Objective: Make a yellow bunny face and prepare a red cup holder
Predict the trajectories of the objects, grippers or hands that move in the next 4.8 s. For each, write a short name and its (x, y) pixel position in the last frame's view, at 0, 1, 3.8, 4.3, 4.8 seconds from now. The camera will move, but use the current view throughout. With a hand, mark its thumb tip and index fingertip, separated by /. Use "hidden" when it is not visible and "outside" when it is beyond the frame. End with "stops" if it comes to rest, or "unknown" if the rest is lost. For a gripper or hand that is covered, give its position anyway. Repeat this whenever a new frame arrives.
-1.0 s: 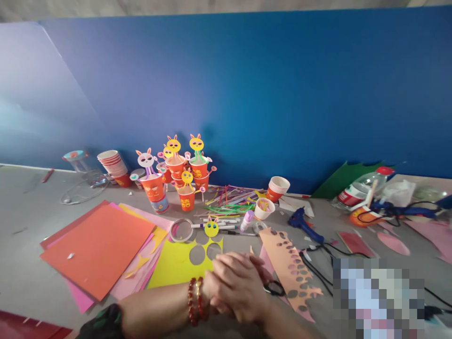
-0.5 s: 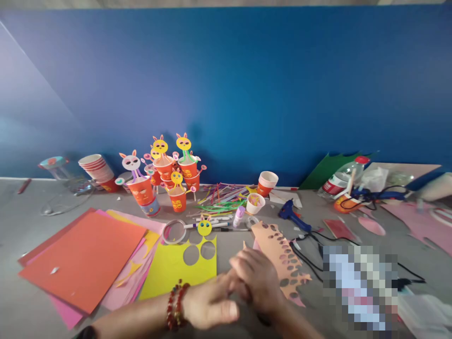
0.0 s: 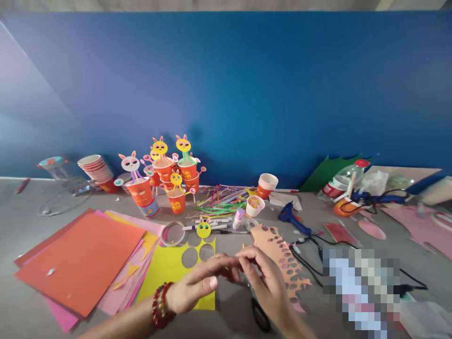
white straw: hidden hidden hidden (230, 185) (234, 217)
purple straw: hidden hidden hidden (233, 186) (237, 227)
left hand: (217, 279)/(242, 261) (214, 273)/(237, 251) unknown
right hand: (243, 259)/(238, 264) (251, 246)/(252, 265) unknown

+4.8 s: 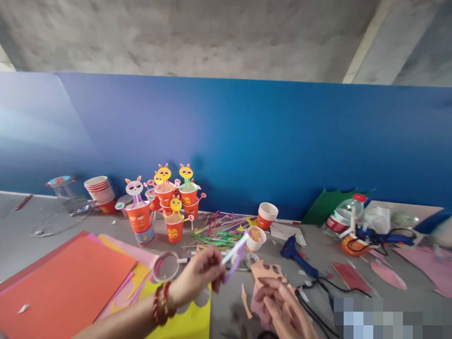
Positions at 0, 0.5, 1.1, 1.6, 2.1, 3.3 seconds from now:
white straw: (232, 251) (219, 288) (212, 281) (210, 283) (210, 289) (201, 299)
purple straw: (235, 263) (248, 294) (236, 275) (237, 214) hidden hidden
left hand: (227, 264)/(220, 267) (211, 300)/(204, 307) (205, 290)/(207, 310) (201, 289)/(208, 301) (202, 299)/(207, 311) (203, 293)/(202, 311)
right hand: (267, 296)/(258, 284) (242, 289)/(241, 302) (227, 277)/(227, 279) (231, 211)/(236, 209) (217, 277)/(217, 278) (233, 227)/(232, 228)

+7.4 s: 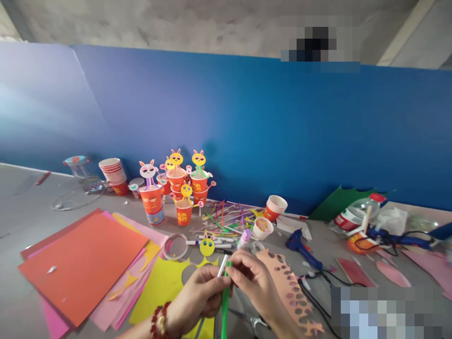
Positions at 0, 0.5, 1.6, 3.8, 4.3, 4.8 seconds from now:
white straw: (220, 271) (222, 271) (225, 297) hidden hidden (165, 286)
pair of green straws: (226, 299) (226, 312) (240, 290) (299, 286) (273, 257) (279, 282)
peach paper with cut-out holes: (287, 287) (287, 287) (287, 287) (287, 287) (274, 285) (267, 279)
left hand: (230, 275)/(228, 292) (229, 275)/(234, 297) (237, 305)/(242, 317) unknown
right hand: (227, 265)/(228, 274) (229, 264)/(232, 275) (248, 251)/(247, 256) (291, 279)/(304, 301) (270, 252)/(278, 270) (274, 280)/(280, 297)

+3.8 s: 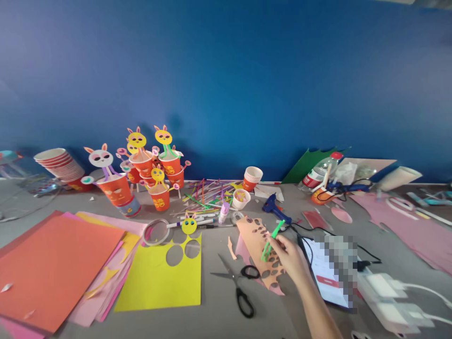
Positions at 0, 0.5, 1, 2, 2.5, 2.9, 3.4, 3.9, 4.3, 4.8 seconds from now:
white straw: hidden hidden (145, 272) (204, 280) (202, 277) (194, 266) (208, 247) (211, 244) (208, 249) (206, 251)
pair of green straws: (272, 241) (250, 222) (254, 243) (214, 274) (213, 274) (216, 277) (200, 283) (204, 274) stops
peach paper with cut-out holes: (261, 251) (249, 248) (243, 245) stops
right hand: (265, 238)/(276, 252) (248, 219)/(255, 232) (250, 243)/(255, 255) (220, 242)/(216, 245) (219, 247)/(215, 243) (219, 248)/(217, 247) (204, 257)/(208, 254) (207, 254)/(212, 252) (206, 252)/(210, 251) (203, 252)/(210, 254)

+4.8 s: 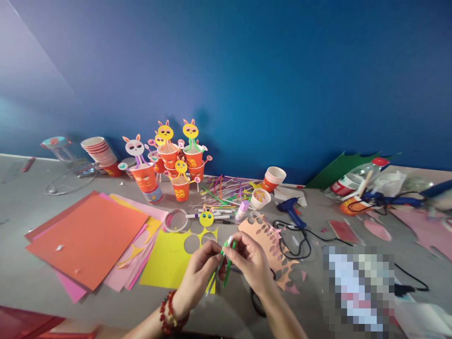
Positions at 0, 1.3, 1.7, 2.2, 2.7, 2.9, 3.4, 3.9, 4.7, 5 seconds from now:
pair of green straws: (225, 266) (219, 274) (219, 275) (219, 275) (218, 281) (218, 281) (219, 280) (221, 278) (261, 242) (260, 241)
small clear tape roll: hidden hidden hidden hidden hidden hidden hidden (252, 218) (258, 221) (273, 212)
left hand: (224, 252)/(223, 262) (226, 254)/(221, 259) (225, 252)/(221, 255) (227, 253)/(224, 257) (229, 257)/(229, 255) (232, 257)/(232, 264) (232, 255)/(236, 265) (233, 255)/(234, 266) (249, 252)/(252, 247) (252, 247)/(253, 247)
right hand: (224, 246)/(229, 248) (225, 249)/(230, 250) (225, 247)/(228, 250) (222, 247)/(222, 251) (222, 245)/(227, 254) (222, 245)/(228, 254) (224, 245)/(229, 254) (256, 218)/(255, 219) (258, 220)/(259, 224) (281, 213)/(279, 221)

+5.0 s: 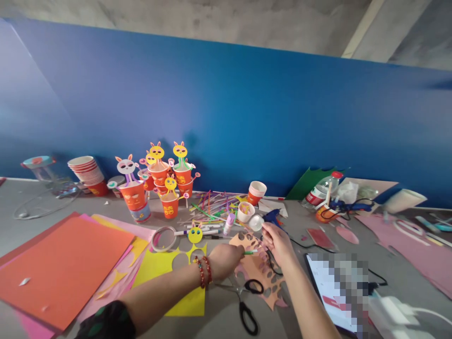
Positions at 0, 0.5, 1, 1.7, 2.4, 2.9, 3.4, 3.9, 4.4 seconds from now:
white straw: hidden (215, 239) (207, 255) (197, 240) (210, 250) (218, 252) (212, 251) (207, 246) (204, 243)
pair of green straws: (247, 253) (207, 276) (205, 272) (197, 263) (203, 258) (210, 259) (206, 263) (197, 276) (195, 276)
small clear tape roll: (256, 223) (235, 271) (225, 269) (224, 266) (224, 266) (223, 270) (222, 271) (231, 274) (234, 272)
left hand: (240, 260)/(240, 260) (218, 249)/(221, 262) (210, 264)/(215, 276) (203, 247)/(207, 258) (210, 259)/(211, 262) (215, 264)/(214, 264) (215, 270)/(211, 275) (211, 266)/(206, 272) (210, 263)/(204, 268)
right hand: (262, 223)/(262, 232) (240, 280)/(240, 284) (230, 278)/(224, 278) (228, 279)/(228, 280) (227, 279)/(225, 277) (226, 280)/(224, 280) (225, 275)/(227, 277) (219, 269)/(234, 277) (224, 269)/(226, 277)

